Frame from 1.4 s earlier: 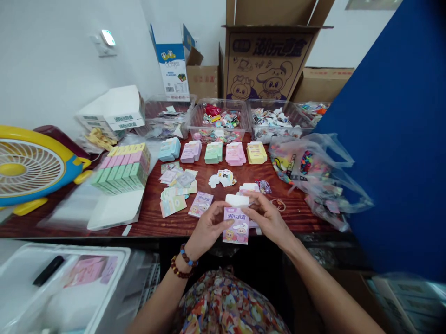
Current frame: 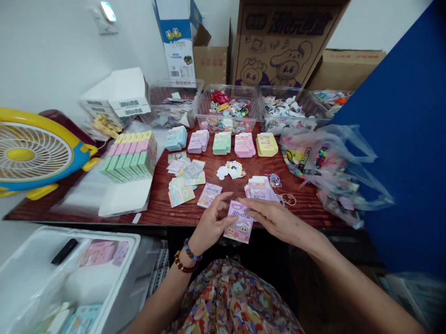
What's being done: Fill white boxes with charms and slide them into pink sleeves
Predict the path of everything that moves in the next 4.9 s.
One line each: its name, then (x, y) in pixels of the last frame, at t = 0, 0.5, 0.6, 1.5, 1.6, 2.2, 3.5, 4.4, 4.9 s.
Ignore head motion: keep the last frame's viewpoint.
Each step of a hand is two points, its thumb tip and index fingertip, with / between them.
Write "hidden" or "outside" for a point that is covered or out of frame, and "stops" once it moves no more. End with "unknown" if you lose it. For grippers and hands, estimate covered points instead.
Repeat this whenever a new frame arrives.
purple printed small box: (239, 223) (234, 217) (231, 211) (207, 193) stops
purple printed small box: (261, 190) (261, 190) (261, 190) (260, 192) (258, 193) (252, 203) (260, 222) (251, 225) (248, 226)
left hand: (238, 217)/(233, 195) (239, 221)/(230, 196) (237, 223)/(225, 191) (236, 196)/(225, 177) (249, 196)/(243, 179) (251, 196)/(243, 180) (253, 213)/(246, 197) (248, 215)/(246, 194) (246, 216)/(248, 203)
right hand: (248, 213)/(236, 202) (241, 209)/(237, 203) (237, 205)/(234, 198) (259, 178)/(262, 177) (255, 176)/(259, 177) (252, 192)/(262, 196) (267, 195)/(264, 203) (260, 212)/(248, 200) (259, 213)/(253, 209)

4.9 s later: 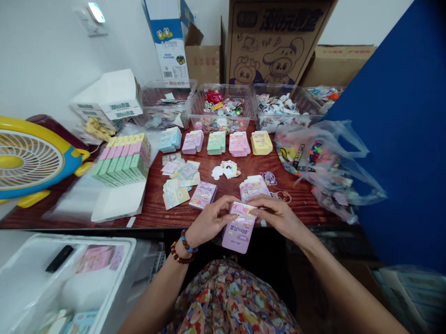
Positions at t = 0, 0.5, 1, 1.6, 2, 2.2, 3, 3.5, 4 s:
purple printed small box: (239, 227) (211, 200) (198, 213) (182, 212) (187, 204) (193, 202) (198, 202) stops
pale lavender card packet: (187, 172) (187, 172) (187, 172) (192, 168) (201, 165) (198, 177) (208, 180) (209, 183) (211, 187)
right hand: (252, 214)/(246, 210) (223, 194)/(224, 197) (204, 170)/(205, 170) (196, 168)/(197, 164) (205, 157)/(209, 161) (204, 166)/(210, 170) (218, 179)/(225, 186) (220, 184)/(223, 192) (221, 187)/(229, 195)

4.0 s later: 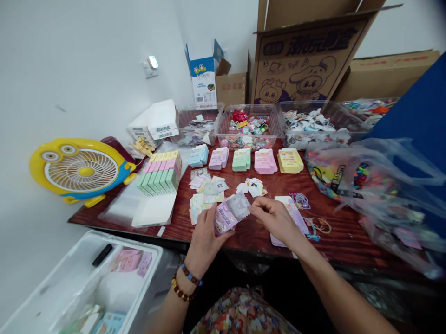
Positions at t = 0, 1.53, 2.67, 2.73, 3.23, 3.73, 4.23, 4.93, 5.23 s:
purple printed small box: (226, 216) (244, 223) (277, 236) (275, 236) (282, 220) (280, 218) (279, 216) (285, 214) (282, 218)
small purple cartoon charm: (300, 200) (300, 200) (305, 198) (305, 198) (312, 199) (304, 197) (301, 198) hidden hidden
left hand: (231, 230)/(220, 204) (243, 240)/(234, 213) (272, 253)/(271, 220) (272, 252)/(270, 220) (281, 236)/(274, 212) (282, 236)/(273, 210) (279, 234)/(272, 209) (286, 231)/(277, 205) (286, 232)/(273, 210)
right hand: (249, 206)/(257, 216) (263, 190)/(264, 197) unknown

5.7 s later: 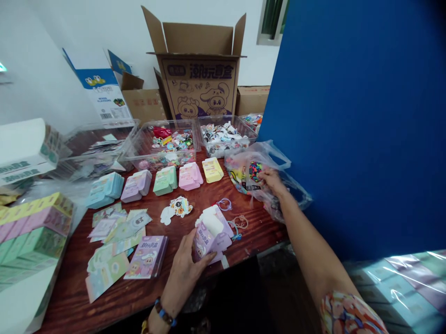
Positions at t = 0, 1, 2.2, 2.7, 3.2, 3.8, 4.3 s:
purple printed small box: (207, 236) (199, 233) (198, 274) (194, 286) (192, 291) (190, 290) (179, 300)
left hand: (210, 251)/(199, 229) (209, 249)/(192, 228) (194, 273)/(194, 243) (193, 281)/(189, 257) (191, 287)/(184, 263) (190, 285)/(185, 251) (179, 289)/(180, 256)
right hand: (257, 174)/(257, 177) (216, 230)/(210, 222) (210, 251)/(203, 245) (205, 253)/(201, 251) (197, 261)/(189, 260) (204, 268)/(189, 257) (192, 274)/(185, 270)

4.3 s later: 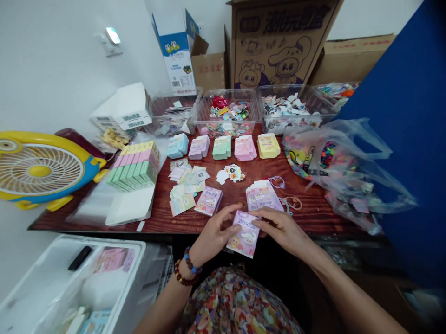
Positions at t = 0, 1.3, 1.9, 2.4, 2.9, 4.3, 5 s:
purple printed small box: (244, 234) (207, 199) stops
purple printed small box: (262, 198) (262, 193) (255, 207) (256, 212) (255, 222) (253, 226) (241, 208)
left hand: (243, 227)/(241, 206) (255, 198)/(250, 181) (258, 202)/(248, 184) (251, 208)/(248, 191) (253, 215)/(253, 200) (251, 219)/(252, 200) (255, 220)/(230, 180)
right hand: (253, 222)/(245, 217) (261, 174)/(266, 177) (258, 194)/(268, 197) (261, 201)/(266, 190) (264, 201)/(258, 193) (264, 214)/(255, 203) (247, 196)/(248, 198)

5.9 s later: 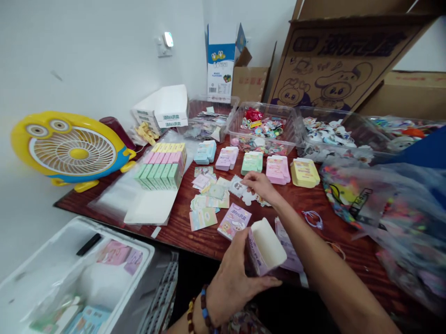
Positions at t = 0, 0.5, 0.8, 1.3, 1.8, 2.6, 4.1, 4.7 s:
purple printed small box: (264, 248) (283, 242) (285, 245) (286, 246) (280, 248) (277, 240) (300, 249) (291, 239)
pale cartoon card packet: (238, 186) (309, 236) (309, 240) hidden hidden hidden hidden hidden
orange and white cartoon sticker: (264, 195) (264, 195) (264, 195) (264, 195) (263, 195) (301, 218) hidden hidden
purple elastic loop: (313, 219) (313, 219) (313, 219) (313, 219) (313, 219) hidden (336, 253) hidden
left hand: (279, 285)/(251, 228) (286, 268)/(274, 226) (283, 265)/(277, 226) (280, 268)/(276, 235) (276, 270)/(270, 235) (274, 261)/(269, 231) (298, 271)/(299, 237) (284, 258)/(284, 228)
right hand: (241, 183)/(244, 184) (325, 236)/(319, 229) (321, 240)/(313, 236) (283, 207)/(278, 207) (266, 198)/(268, 192) (311, 215)/(311, 219) (337, 250)/(335, 252) (314, 220)/(309, 219)

